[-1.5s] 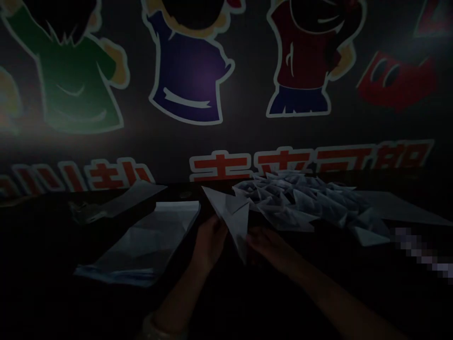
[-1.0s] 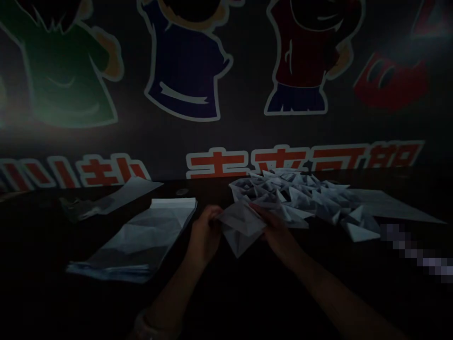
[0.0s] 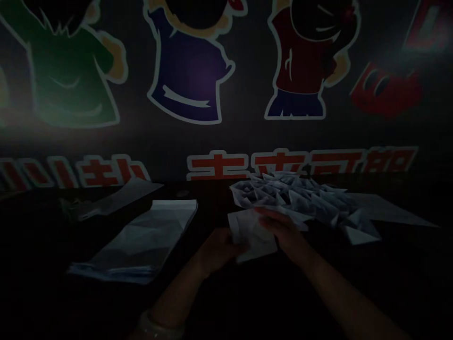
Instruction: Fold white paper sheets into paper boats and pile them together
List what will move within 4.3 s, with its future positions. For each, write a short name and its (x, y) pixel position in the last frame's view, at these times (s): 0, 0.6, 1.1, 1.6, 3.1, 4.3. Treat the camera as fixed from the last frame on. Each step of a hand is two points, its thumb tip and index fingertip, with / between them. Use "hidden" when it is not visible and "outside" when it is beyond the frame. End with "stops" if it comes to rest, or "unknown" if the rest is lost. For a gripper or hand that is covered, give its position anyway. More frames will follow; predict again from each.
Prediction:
folded white paper boat: (251, 234) (245, 214) (250, 227) (248, 223) (248, 252) (256, 239)
left hand: (252, 246)/(251, 244) (239, 222)/(240, 223) (231, 224)/(233, 214) (228, 217)/(229, 217) (247, 242)/(250, 242) (236, 228)/(239, 227)
right hand: (259, 221)/(255, 212) (260, 222)/(256, 212) (263, 218)/(258, 214) (266, 214)/(261, 215) (250, 239)/(249, 239) (257, 224)/(254, 224)

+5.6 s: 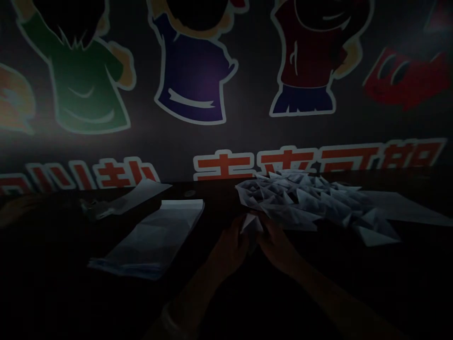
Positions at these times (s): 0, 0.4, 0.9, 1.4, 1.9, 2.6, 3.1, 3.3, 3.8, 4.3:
folded white paper boat: (251, 228) (249, 234) (250, 231) (256, 232) (260, 226) (254, 247) (249, 217) (248, 211) (253, 220) (255, 237)
left hand: (248, 233)/(250, 215) (238, 229)/(247, 221) (253, 241)/(246, 222) (254, 232)/(254, 240) (246, 240)/(263, 226) (249, 227)/(252, 231) (223, 207)/(225, 208) (218, 205)/(218, 207) (247, 237)/(237, 207) (252, 234)/(250, 240)
right hand: (256, 231)/(249, 212) (259, 238)/(248, 217) (255, 230)/(249, 217) (259, 224)/(260, 222) (264, 216)/(257, 220) (251, 235)/(253, 243) (275, 209)/(267, 208) (282, 203)/(276, 204) (275, 209)/(271, 210) (267, 216)/(262, 213)

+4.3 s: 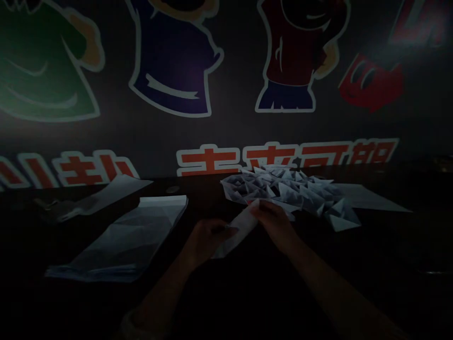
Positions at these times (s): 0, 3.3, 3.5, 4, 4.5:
folded white paper boat: (237, 230) (217, 202) (219, 202) (220, 204) (222, 205)
left hand: (235, 228)/(233, 234) (224, 223)/(221, 218) stops
right hand: (249, 210)/(245, 207) (436, 242)/(421, 245) outside/(432, 244) (444, 252)/(422, 250) (438, 249)/(440, 238)

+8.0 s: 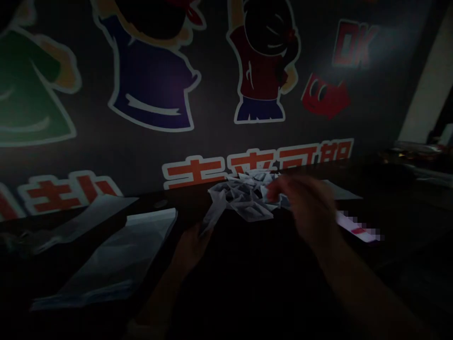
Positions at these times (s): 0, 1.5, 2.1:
folded white paper boat: (213, 213) (219, 214) (209, 234)
left hand: (211, 228)/(209, 227) (200, 219)/(198, 214) (192, 226)/(196, 227)
right hand: (256, 188)/(249, 187) (238, 205)/(235, 205) (226, 230)/(218, 231)

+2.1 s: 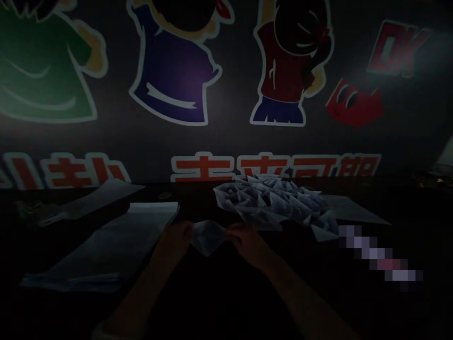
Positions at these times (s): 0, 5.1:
left hand: (192, 225)/(195, 227) (153, 243)/(143, 244)
right hand: (227, 236)/(218, 235) (234, 240)/(224, 224)

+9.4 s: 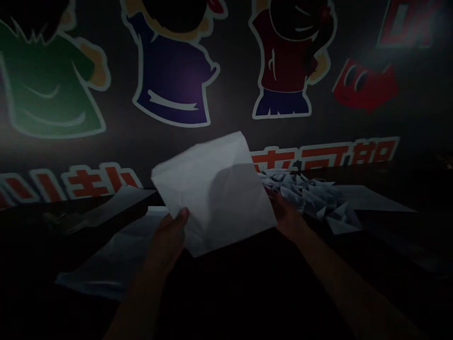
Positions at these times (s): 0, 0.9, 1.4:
white paper sheet: (214, 194) (226, 225) (235, 242)
left hand: (186, 209)/(194, 207) (203, 211)/(206, 213) (196, 220)/(202, 221)
right hand: (273, 191)/(257, 189) (254, 219)/(251, 216) (263, 215)/(260, 215)

